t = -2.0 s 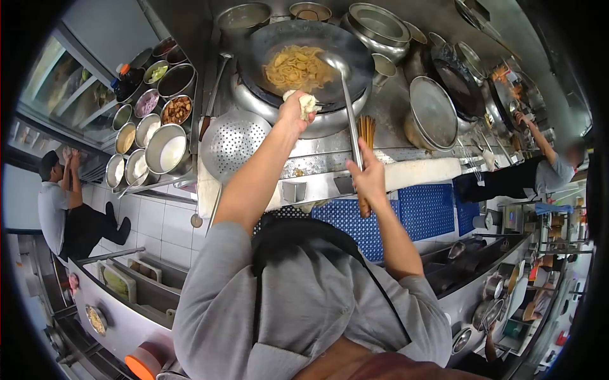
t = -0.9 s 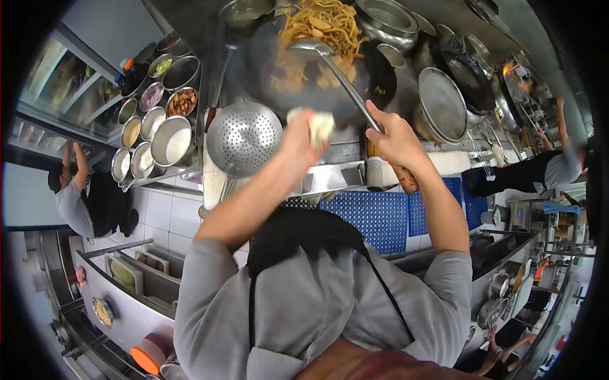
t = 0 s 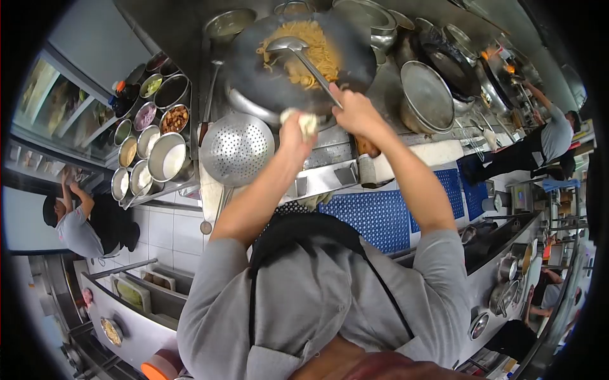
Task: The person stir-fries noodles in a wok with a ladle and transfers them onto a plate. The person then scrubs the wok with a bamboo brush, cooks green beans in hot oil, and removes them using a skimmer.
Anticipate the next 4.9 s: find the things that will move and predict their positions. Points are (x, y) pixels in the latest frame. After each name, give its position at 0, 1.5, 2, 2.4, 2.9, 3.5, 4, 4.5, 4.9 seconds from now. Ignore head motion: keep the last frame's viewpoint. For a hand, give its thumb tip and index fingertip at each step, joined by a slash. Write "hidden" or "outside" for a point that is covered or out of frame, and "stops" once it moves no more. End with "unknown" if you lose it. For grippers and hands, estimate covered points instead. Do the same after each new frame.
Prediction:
black wok: (301, 63) (294, 66) (298, 64) (298, 64) (300, 66) (301, 65) (300, 70) (308, 72) (311, 75)
steel ladle with wooden handle: (325, 87) (354, 120) (350, 106) (345, 99) (362, 120) (347, 98) (392, 101) (357, 134) (360, 147)
white cloth: (304, 123) (297, 106) (301, 104) (302, 104) (297, 106) (303, 118) (293, 124) (276, 131) (283, 140)
stir-fried noodles: (301, 52) (293, 64) (297, 67) (300, 68) (302, 67) (308, 57) (297, 60) (310, 82) (308, 85)
left hand: (299, 114)/(304, 112) (288, 93)/(301, 95) (293, 91)/(301, 93) (296, 93)/(303, 94) (291, 92)/(301, 93) (297, 107)/(302, 107) (294, 115)/(296, 117) (279, 117)/(279, 120) (285, 126)/(288, 130)
right hand: (337, 109)/(333, 85) (377, 146)/(367, 121) (362, 123)/(354, 101) (361, 119)/(354, 98) (388, 148)/(376, 124) (362, 122)/(356, 98) (397, 116)/(402, 106) (370, 137)/(353, 134) (348, 207)/(350, 204)

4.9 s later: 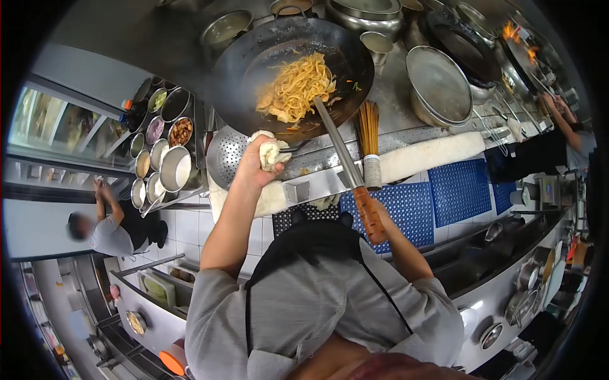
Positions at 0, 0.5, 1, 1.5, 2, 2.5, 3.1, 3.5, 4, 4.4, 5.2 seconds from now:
black wok: (293, 80) (304, 78) (291, 82) (303, 99) (450, 192) (505, 258) (539, 252) (538, 257) (535, 261) (529, 271) (539, 259)
steel ladle with wooden handle: (344, 155) (344, 155) (344, 155) (345, 200) (396, 296) (423, 348) (415, 351) (421, 344) (452, 324) (468, 301) (443, 341)
white cloth: (270, 152) (270, 156) (279, 156) (262, 174) (344, 191) (429, 239) (484, 231) (495, 229) (493, 235) (490, 240) (496, 233)
stir-fried noodles: (298, 88) (313, 85) (295, 92) (294, 115) (450, 220) (499, 296) (512, 304) (512, 298) (513, 289) (510, 295) (494, 310)
left hand: (271, 138)/(275, 140) (272, 136)/(275, 137) (283, 140)/(283, 141) (265, 163)/(265, 161) (358, 185)/(362, 183) (442, 241)/(445, 238) (491, 236)/(496, 233) (504, 232)/(506, 232) (503, 238)/(503, 238) (501, 244)/(500, 244) (506, 236)/(508, 235)
right hand: (358, 207)/(361, 204) (361, 194)/(360, 185) (378, 178)/(360, 189) (358, 212)/(339, 201) (386, 302)/(390, 288) (412, 353)/(421, 340) (397, 346)/(403, 343) (394, 334)/(406, 349) (430, 321)/(443, 330) (447, 308)/(459, 313) (418, 341)/(426, 349)

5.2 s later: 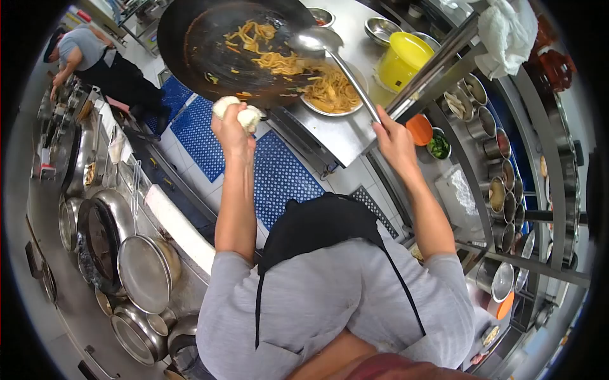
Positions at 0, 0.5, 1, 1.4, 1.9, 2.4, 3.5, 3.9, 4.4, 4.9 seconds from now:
black wok: (240, 47) (251, 50) (252, 49) (256, 50) (257, 53) (254, 52) (248, 48) (241, 48) (221, 83) (179, 236)
steel ladle with wooden handle: (364, 99) (351, 115) (357, 107) (349, 83) (373, 115) (374, 106) (353, 105) (404, 119) (359, 121) (265, 176)
white cloth: (242, 114) (247, 120) (251, 117) (252, 118) (248, 117) (246, 120) (242, 111) (236, 110) (210, 165) (248, 314)
stir-fried noodles: (314, 81) (334, 91) stops
left hand: (239, 101)/(237, 99) (243, 107)/(239, 103) (245, 104)/(243, 101) (248, 104)/(245, 101) (245, 103)/(242, 100) (243, 108)/(241, 105) (238, 97)/(236, 95) (232, 97)/(229, 95) (197, 152)/(203, 149) (231, 312)/(232, 307)
right hand: (377, 126)/(379, 110) (369, 138)/(368, 118) (377, 136)/(377, 117) (363, 108)/(366, 94) (396, 147)/(394, 125) (398, 141)/(397, 119) (379, 134)/(376, 114) (428, 161)/(430, 138) (382, 176)/(374, 170) (305, 198)/(295, 194)

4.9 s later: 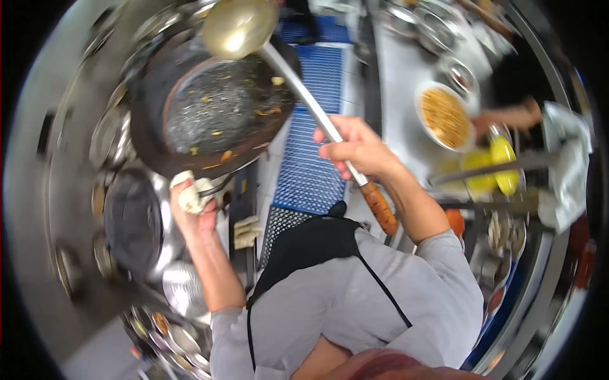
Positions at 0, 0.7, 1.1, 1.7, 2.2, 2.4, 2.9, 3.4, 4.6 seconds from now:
black wok: (211, 103) (145, 222) (136, 207) (139, 199) stops
steel ladle with wooden handle: (312, 106) (189, 231) (123, 174) (97, 168) (106, 117) (118, 108) (132, 115) (172, 183) hidden
white cloth: (192, 195) (178, 295) (168, 249) (177, 257) (222, 288) (219, 294) (225, 297) (250, 218) hidden
left hand: (184, 180)/(188, 178) (169, 280)/(172, 279) (162, 240)/(164, 240) (188, 261)/(192, 254) (231, 296)/(235, 282) (230, 302)/(231, 289) (232, 299)/(229, 288) (257, 220)/(230, 216) (257, 28)/(256, 25)
right hand: (322, 152)/(319, 143) (245, 248)/(254, 246) (146, 191)/(149, 187) (92, 175)/(91, 174) (115, 123)/(116, 118) (115, 114)/(117, 115) (125, 106)/(123, 123) (202, 190)/(195, 187) (356, 83)/(354, 82)

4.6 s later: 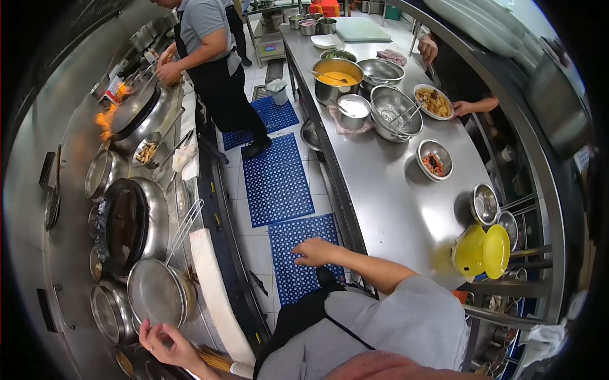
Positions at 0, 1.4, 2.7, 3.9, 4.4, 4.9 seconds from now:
small steel bowl: (339, 57) (337, 60) (145, 286) (154, 316) (124, 306) (76, 236)
green beans: (339, 56) (335, 58) (148, 285) (152, 312) (137, 312) (101, 249)
mesh skimmer with wooden handle: hidden hidden hidden (57, 215) (81, 245) (112, 231)
left hand: (161, 328)/(158, 327) (159, 151)/(157, 151) (171, 310)/(171, 308) (172, 328)/(173, 327) (151, 326)/(152, 327) (96, 260)/(97, 263)
right hand: (297, 262)/(295, 254) (327, 58)/(326, 63) (84, 177)/(87, 181) (78, 211)/(72, 208) (105, 229)/(97, 230) (122, 209)/(122, 214)

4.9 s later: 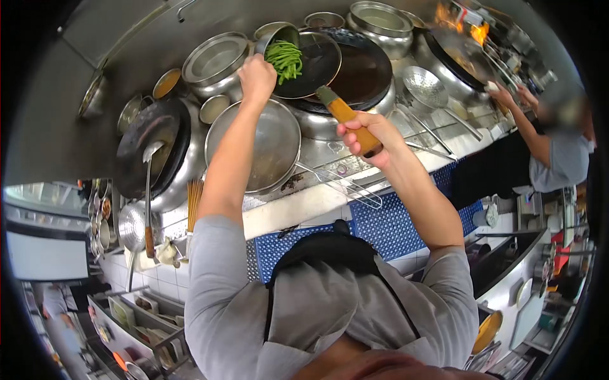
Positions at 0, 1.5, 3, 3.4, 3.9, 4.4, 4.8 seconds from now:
steel ladle with wooden handle: (148, 198) (148, 198) (148, 198) (148, 198) (148, 198) (151, 199) (157, 137)
white cloth: (167, 253) (167, 253) (167, 253) (167, 253) (167, 253) (173, 256) (178, 244)
small steel bowl: (277, 46) (225, 196) (377, 354) (404, 366) hidden hidden hidden
green beans: (285, 60) (330, 68) stops
mesh skimmer with wooden handle: (314, 76) (331, 81) stops
left hand: (264, 64)/(261, 64) (215, 225)/(214, 221) (253, 293)/(256, 294) (228, 292)/(231, 291) (198, 285)/(202, 291) (165, 261)/(153, 248) (167, 254)/(161, 239)
right hand: (349, 121)/(341, 115) (330, 110)/(327, 111) (359, 363)/(359, 363) (399, 361)/(402, 356) (272, 264)/(271, 257) (137, 227)/(141, 223) (141, 175)/(146, 163)

